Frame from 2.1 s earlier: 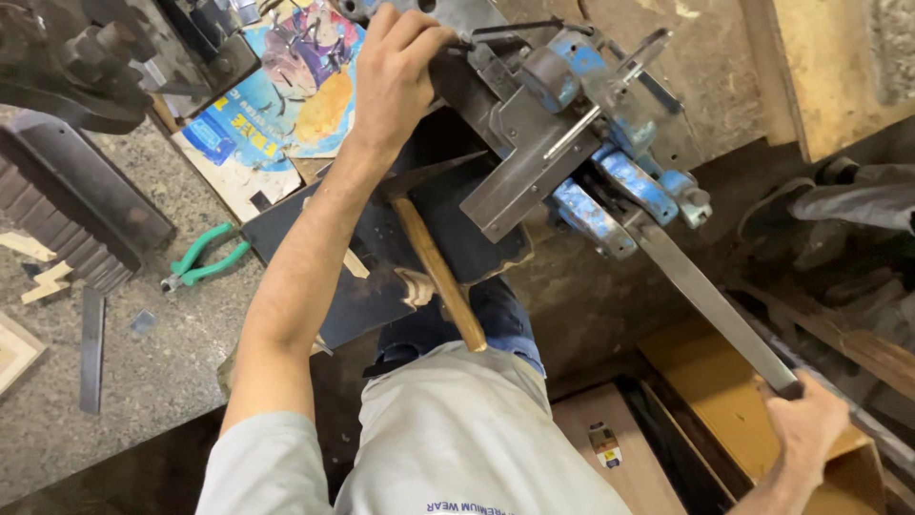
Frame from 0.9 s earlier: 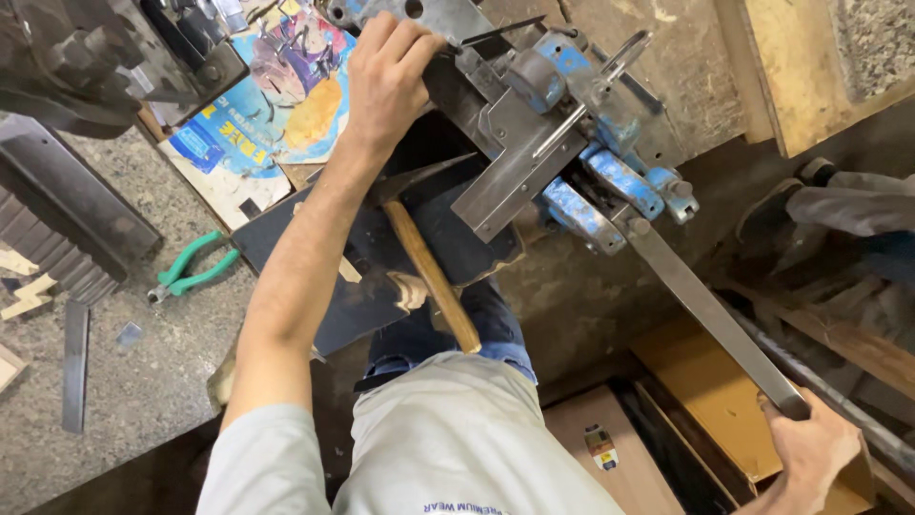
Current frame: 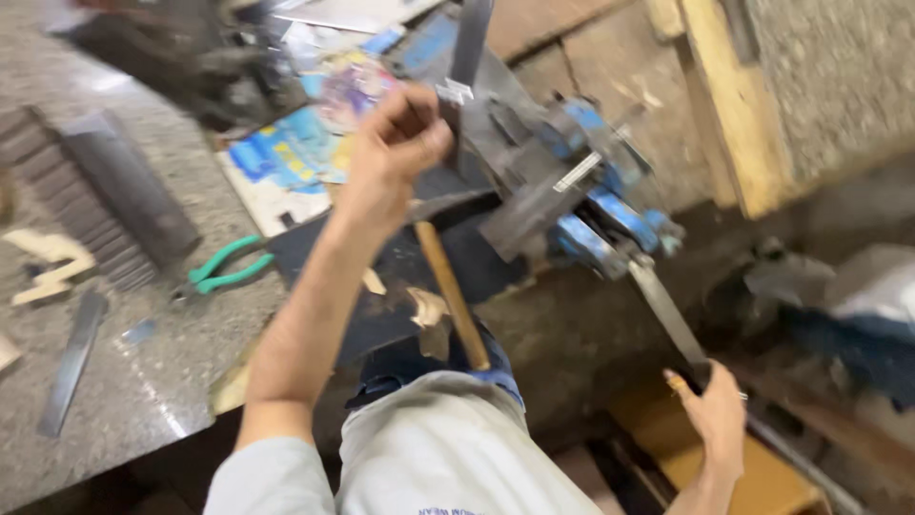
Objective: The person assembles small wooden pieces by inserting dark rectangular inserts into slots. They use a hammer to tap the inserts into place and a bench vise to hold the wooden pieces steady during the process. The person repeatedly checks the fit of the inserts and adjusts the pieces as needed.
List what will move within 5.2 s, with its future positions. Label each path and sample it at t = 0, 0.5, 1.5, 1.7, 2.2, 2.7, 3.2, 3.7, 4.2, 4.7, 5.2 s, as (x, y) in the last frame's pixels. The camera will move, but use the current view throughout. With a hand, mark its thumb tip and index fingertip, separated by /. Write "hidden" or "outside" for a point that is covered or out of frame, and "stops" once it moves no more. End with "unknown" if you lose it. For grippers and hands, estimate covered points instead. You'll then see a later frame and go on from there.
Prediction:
long steel lever handle of the blue bender: (669, 318) (746, 314) stops
bent dark steel strip: (460, 74) (275, 226) (144, 328) (137, 349) (148, 340) (204, 290) (241, 269) (198, 243) (207, 234) stops
zigzag plywood piece: (372, 279) (343, 290) (251, 326) (275, 346) (292, 325) (323, 269) (403, 244) stops
wooden-handled hammer: (448, 286) (448, 286) (448, 286) (448, 286) (448, 286) (448, 286) (448, 286) (462, 268) (278, 320) (256, 337) (259, 335)
left hand: (453, 130)/(446, 113) (292, 277)/(290, 263) (171, 385)/(138, 376) (161, 400)/(119, 397) (167, 407)/(147, 379) (218, 352)/(212, 325) (260, 308)/(252, 289) (220, 271)/(224, 266) (215, 267)/(221, 273) stops
right hand: (680, 365)/(707, 359) (383, 269)/(385, 246) (197, 401)/(171, 389) (206, 413)/(178, 403) (203, 413)/(186, 399) (233, 362)/(235, 338) (411, 288)/(422, 261) (444, 323)/(469, 288) (283, 380)/(278, 344) (256, 382)/(245, 355) (261, 385)/(250, 360)

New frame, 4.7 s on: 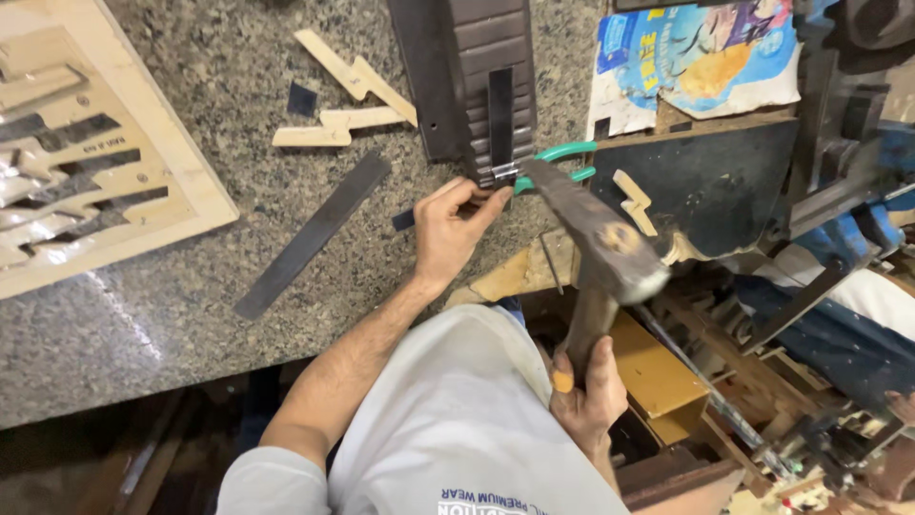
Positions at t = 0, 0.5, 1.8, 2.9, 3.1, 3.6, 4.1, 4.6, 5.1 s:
bent dark steel strip: (502, 143) (499, 146) (507, 143) (540, 180) (575, 208) (706, 260) (723, 316) (746, 329) (740, 325)
zigzag plywood piece: (635, 202) (635, 202) (635, 202) (635, 202) (640, 193) (690, 289) (697, 311) (708, 307) (706, 298)
wooden-handled hammer: (593, 308) (572, 299) (578, 320) (725, 230) stops
left hand: (505, 197)/(492, 199) (504, 198)/(493, 198) (508, 198)/(495, 202) (538, 251)/(542, 239) (582, 274)/(586, 265) (704, 334)/(712, 328) (721, 380)/(745, 381) (706, 388)/(748, 386) (681, 379)/(729, 376)
right hand: (557, 349)/(604, 332) (546, 349)/(584, 332) (538, 353)/(570, 337) (649, 252)/(688, 230) (666, 242)/(679, 223) (772, 389)/(810, 371) (764, 415)/(814, 407) (738, 416)/(795, 407) (718, 396)/(775, 381)

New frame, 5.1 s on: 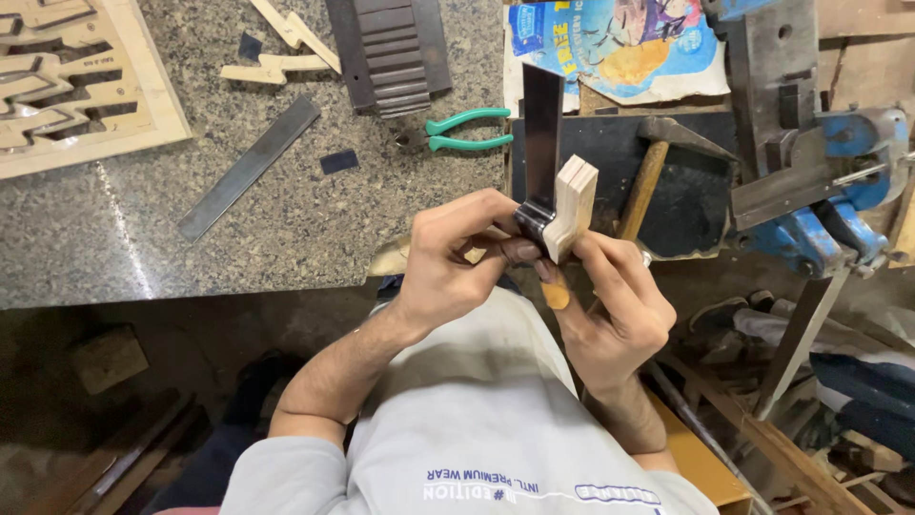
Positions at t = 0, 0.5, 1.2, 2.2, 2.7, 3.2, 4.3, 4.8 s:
bent dark steel strip: (539, 175) (465, 144) (399, 91) (400, 100) (400, 94) (406, 95) (402, 89) (398, 86)
zigzag plywood piece: (570, 209) (551, 176) (530, 166) stops
wooden-handled hammer: (642, 196) (642, 196) (645, 204) (462, 226) (452, 236) (449, 257) (461, 222) (619, 160)
left hand: (507, 244)/(531, 221) (467, 191)/(467, 175) (403, 128)/(402, 142) (404, 136)/(403, 149) (403, 135)/(401, 149) (403, 144)/(399, 154) (402, 127)/(392, 138) (395, 133)/(397, 128)
right hand: (543, 263)/(581, 232) (544, 207)/(557, 192) (586, 256)/(606, 249) (437, 280)/(463, 248) (429, 287)/(450, 251) (422, 292)/(442, 260) (434, 264)/(462, 229) (607, 212)/(633, 181)

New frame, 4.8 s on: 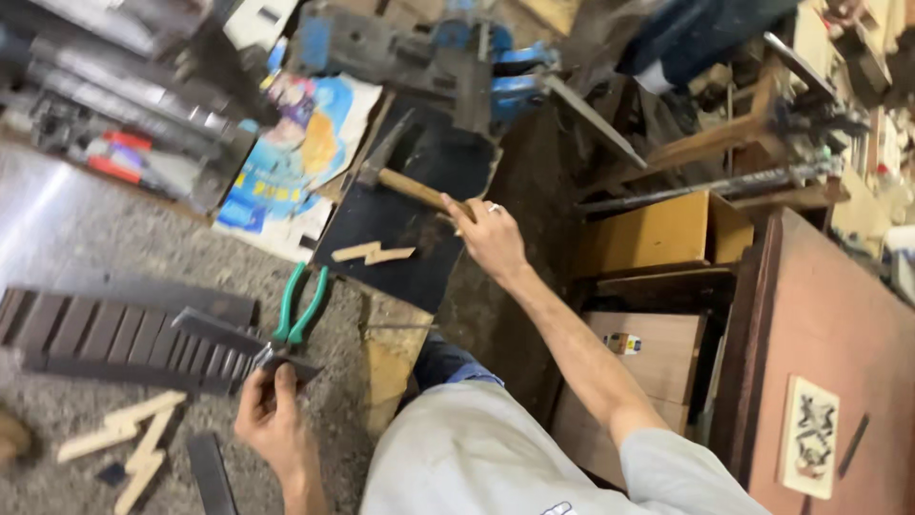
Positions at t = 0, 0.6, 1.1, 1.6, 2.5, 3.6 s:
bent dark steel strip: (246, 343) (299, 270) (379, 225) (441, 215) (460, 206) (343, 289)
zigzag plywood piece: (373, 253) (420, 198) (446, 198) (501, 211) (519, 213) (386, 267)
wooden-handled hammer: (419, 193) (441, 184) stops
left hand: (285, 369)/(280, 362) (340, 300)/(329, 292) (412, 264)/(406, 256) (473, 252)/(470, 239) (502, 263)/(490, 241) (392, 315)/(376, 302)
right hand: (454, 228)/(442, 199) (429, 236)/(438, 230) (464, 228)/(463, 215) (526, 253)/(536, 226) (546, 259)/(551, 230) (421, 293)/(411, 273)

